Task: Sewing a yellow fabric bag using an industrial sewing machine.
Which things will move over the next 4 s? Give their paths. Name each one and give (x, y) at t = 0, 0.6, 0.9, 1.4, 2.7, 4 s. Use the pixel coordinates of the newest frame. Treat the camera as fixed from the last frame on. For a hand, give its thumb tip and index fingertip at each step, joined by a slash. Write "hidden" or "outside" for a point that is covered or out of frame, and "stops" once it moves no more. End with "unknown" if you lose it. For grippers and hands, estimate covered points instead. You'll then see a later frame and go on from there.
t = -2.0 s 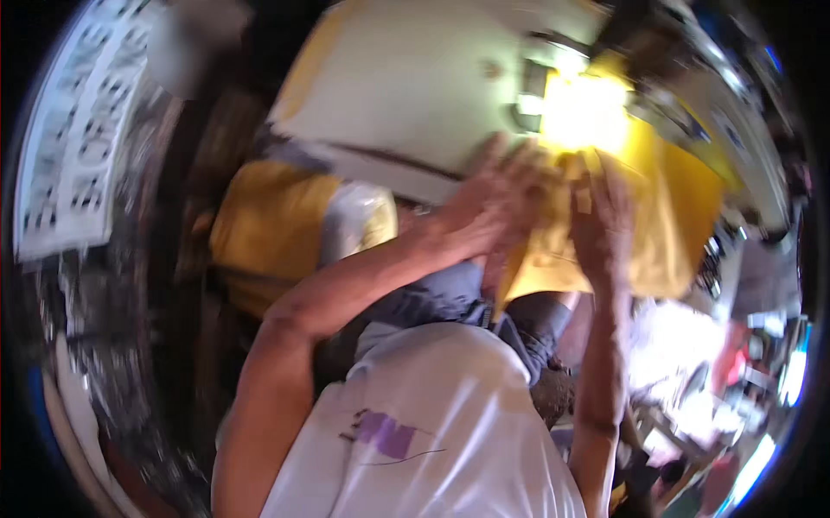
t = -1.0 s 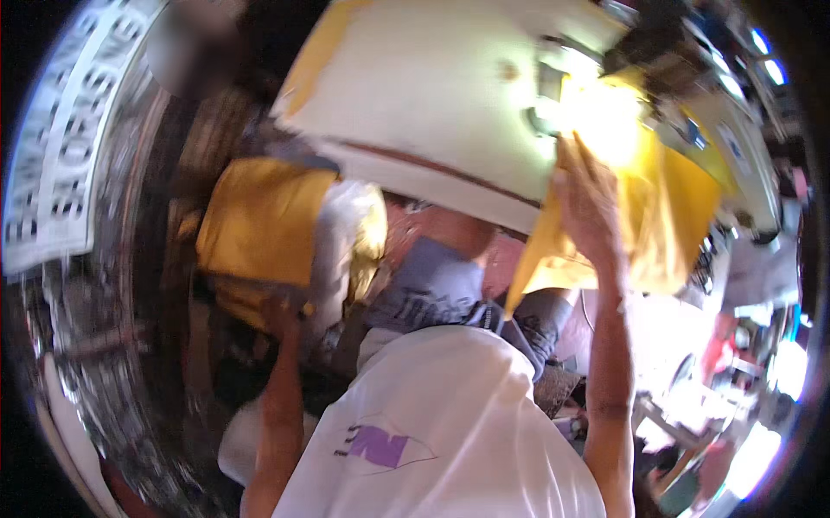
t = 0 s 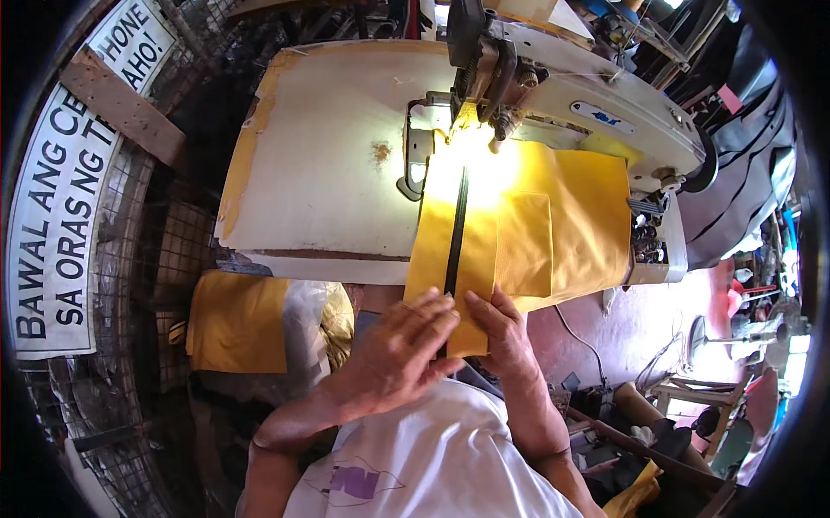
large yellow fabric panel with pocket: (545, 220) (545, 220) (545, 220) (545, 198) (539, 198) (514, 218)
yellow fabric piece with black zipper: (456, 246) (488, 255) (479, 248) (451, 178) (426, 191) (497, 294)
narrow yellow binding strip: hidden hidden hidden (436, 204) (437, 205) (440, 227)
left hand: (452, 350)/(449, 309) (445, 297)/(463, 264) (470, 288)/(476, 252) (460, 258)/(453, 232) (453, 282)/(453, 245) (459, 335)/(471, 315)
right hand: (468, 296)/(457, 283) (510, 302)/(500, 276) (474, 359)/(549, 257) (494, 207)/(504, 202) (485, 197)/(475, 170) (538, 323)/(546, 303)

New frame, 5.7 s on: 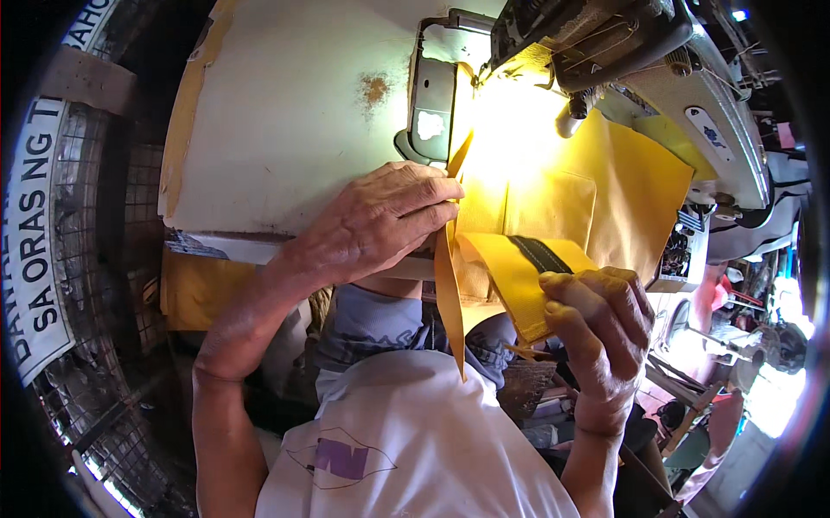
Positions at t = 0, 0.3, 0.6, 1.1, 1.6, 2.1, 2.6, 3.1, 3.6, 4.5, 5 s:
large yellow fabric panel with pocket: (564, 194) (565, 192) (564, 192) (566, 194) (569, 190) (592, 205) (595, 208) (594, 208) (600, 208) (598, 207) (590, 215)
yellow fabric piece with black zipper: (534, 265) (535, 263) (535, 259) (535, 257) (534, 253) (507, 231) (498, 228) (497, 214) (497, 209) (497, 213) (498, 216)
narrow yellow binding strip: (447, 233) (448, 232) (449, 232) (447, 233) (450, 228) (448, 199) (452, 192) (453, 188) (450, 188) (450, 188) (451, 195)
left hand: (421, 227)/(454, 208) (423, 226)/(455, 208) (426, 227)/(455, 210) (430, 242)/(460, 226) (437, 247)/(464, 231) (435, 245)/(465, 223) (433, 219)/(461, 201) (471, 212)/(459, 186) (465, 213)/(453, 182) (467, 215)/(462, 178) (454, 195)/(455, 166)
right hand: (545, 319)/(559, 306) (548, 317)/(563, 303) (548, 307)/(562, 290) (547, 306)/(559, 292) (540, 310)/(550, 283) (531, 336)/(543, 253) (483, 204)/(494, 156) (499, 126)/(503, 116) (495, 95)/(503, 95) (503, 94)/(513, 88) (484, 199)/(486, 160)

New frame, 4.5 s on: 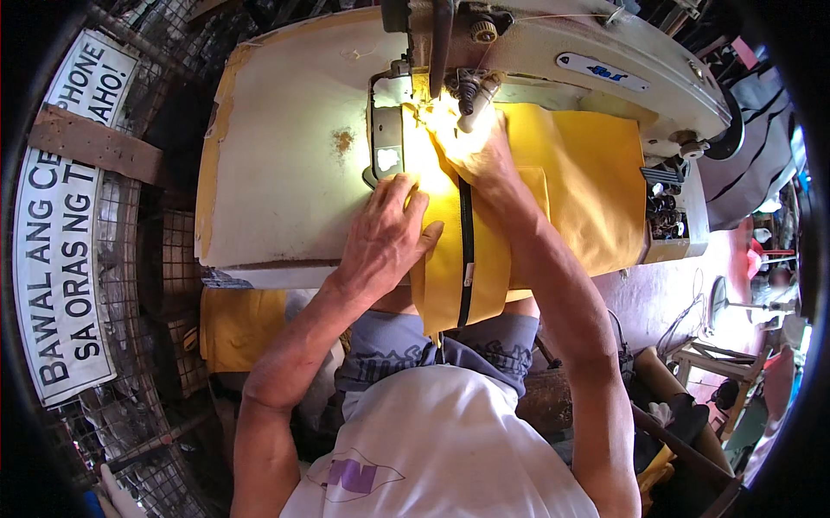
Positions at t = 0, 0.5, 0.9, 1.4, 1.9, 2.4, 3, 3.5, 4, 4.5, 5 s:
large yellow fabric panel with pocket: (555, 192) (544, 199) (538, 198) (536, 192) (538, 186) (546, 175) (544, 175) (542, 178) (532, 187) (535, 195) (543, 198)
yellow fabric piece with black zipper: (464, 220) (462, 222) (456, 221) (458, 219) (458, 213) (461, 208) (461, 201) (464, 196) stops
left hand: (438, 228)/(425, 197) (420, 212)/(416, 188) (420, 196)/(418, 162) (427, 196)/(418, 152) (431, 202)/(422, 159) (421, 193)/(418, 162) (420, 182)/(423, 150) (416, 172)/(419, 139) (394, 185)/(411, 159) (405, 234)/(430, 215) (390, 215)/(409, 203)
right hand: (447, 120)/(455, 112) (448, 210)/(438, 177) (446, 211)/(437, 180) (447, 220)/(435, 184) unknown

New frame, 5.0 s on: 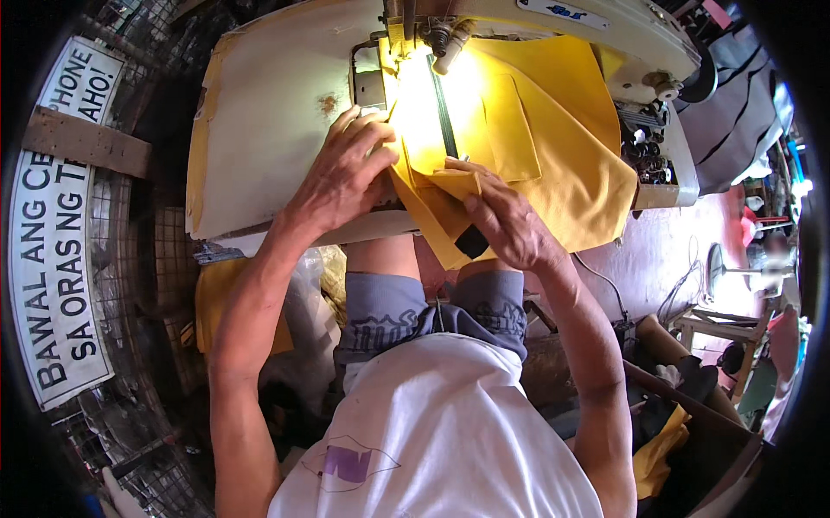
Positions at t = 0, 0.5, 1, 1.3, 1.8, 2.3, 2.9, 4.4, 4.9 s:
large yellow fabric panel with pocket: (525, 140) (521, 144) (519, 146) (521, 147) (520, 149) (519, 151) (518, 150) (527, 163) (528, 156)
narrow yellow binding strip: (399, 149) (400, 157) (401, 162) stops
left hand: (377, 172)/(396, 157) (385, 222)/(399, 205) (397, 224)/(413, 191) (408, 193)/(417, 173) (407, 196)/(412, 185) (385, 200)/(411, 174) (411, 231)/(399, 183) (401, 227)/(395, 200) (398, 224)/(406, 183)
right hand: (467, 206)/(448, 177) (460, 217)/(443, 189) (468, 200)/(461, 173) (465, 191)/(463, 173) (454, 207)/(443, 184) (449, 236)/(429, 198) (454, 236)/(428, 201) (436, 240)/(424, 211) (445, 239)/(424, 206)

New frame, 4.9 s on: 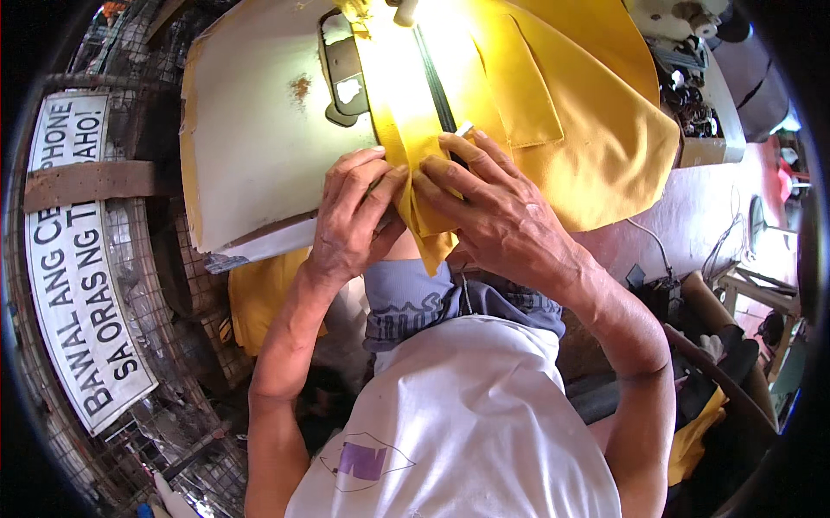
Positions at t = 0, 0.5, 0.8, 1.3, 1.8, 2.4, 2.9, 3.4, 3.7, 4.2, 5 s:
large yellow fabric panel with pocket: (545, 110) (532, 103) (528, 102) (535, 85) (547, 87) (543, 96) (540, 103) (514, 98) (522, 90) (524, 82) (517, 73)
yellow fabric piece with black zipper: (444, 117) (448, 111) (453, 114) (436, 93) (440, 70) (435, 85) (442, 111) (438, 110) (444, 102) (448, 105) (443, 94)
narrow yellow binding strip: (390, 140) (396, 130) (400, 130) (376, 93) (363, 67) (368, 79) (392, 131) (390, 130) (395, 126) (397, 121) (392, 107)
left hand: (402, 206)/(399, 162) (408, 202)/(419, 163) (416, 189)/(420, 164) (403, 144)/(405, 111) (400, 105)/(409, 91) (398, 125)/(405, 105) (414, 195)/(421, 174) (418, 199)/(420, 174) (413, 209)/(420, 176) (402, 114)/(396, 85) (397, 112)/(393, 85)
right hand: (455, 221)/(424, 186) (471, 218)/(440, 180) (474, 280)/(461, 264) (433, 189)/(478, 138) (447, 141)/(465, 101) (469, 105)/(473, 70) (666, 136)/(673, 107) (513, 265)/(514, 186) (441, 215)/(427, 171) (437, 223)/(432, 185) (434, 219)/(427, 177)

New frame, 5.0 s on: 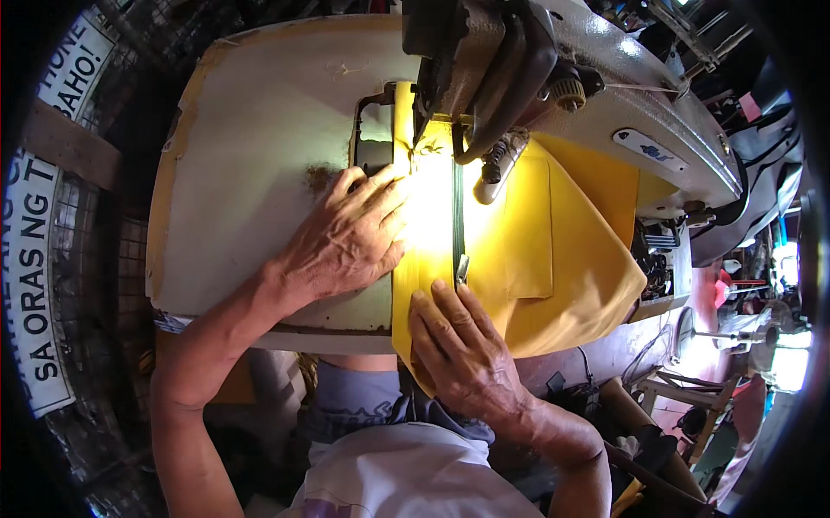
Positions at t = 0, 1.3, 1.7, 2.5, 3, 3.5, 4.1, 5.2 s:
large yellow fabric panel with pocket: (532, 243) (540, 225) (538, 226) (550, 209) (552, 206) (548, 208) (545, 209) (560, 212)
yellow fabric piece with black zipper: (458, 240) (452, 199) (453, 193) (449, 176) (457, 183) (457, 190) (455, 185) (453, 182)
narrow yellow binding strip: (403, 233) (405, 199) (406, 195) (406, 167) (402, 169) stops
left hand: (406, 241)/(411, 210) (400, 234)/(415, 204) (399, 235)/(415, 208) (394, 208)/(410, 183) (389, 251)/(413, 229) (391, 263)/(408, 239) (386, 269)/(400, 250) (391, 267)/(398, 254)
right hand: (416, 354)/(420, 316) (419, 282)/(422, 240) (425, 273)/(423, 239) (441, 242)/(432, 207) (440, 297)/(436, 260) (407, 313)/(411, 274) (448, 294)/(445, 260) (487, 188)/(486, 179)

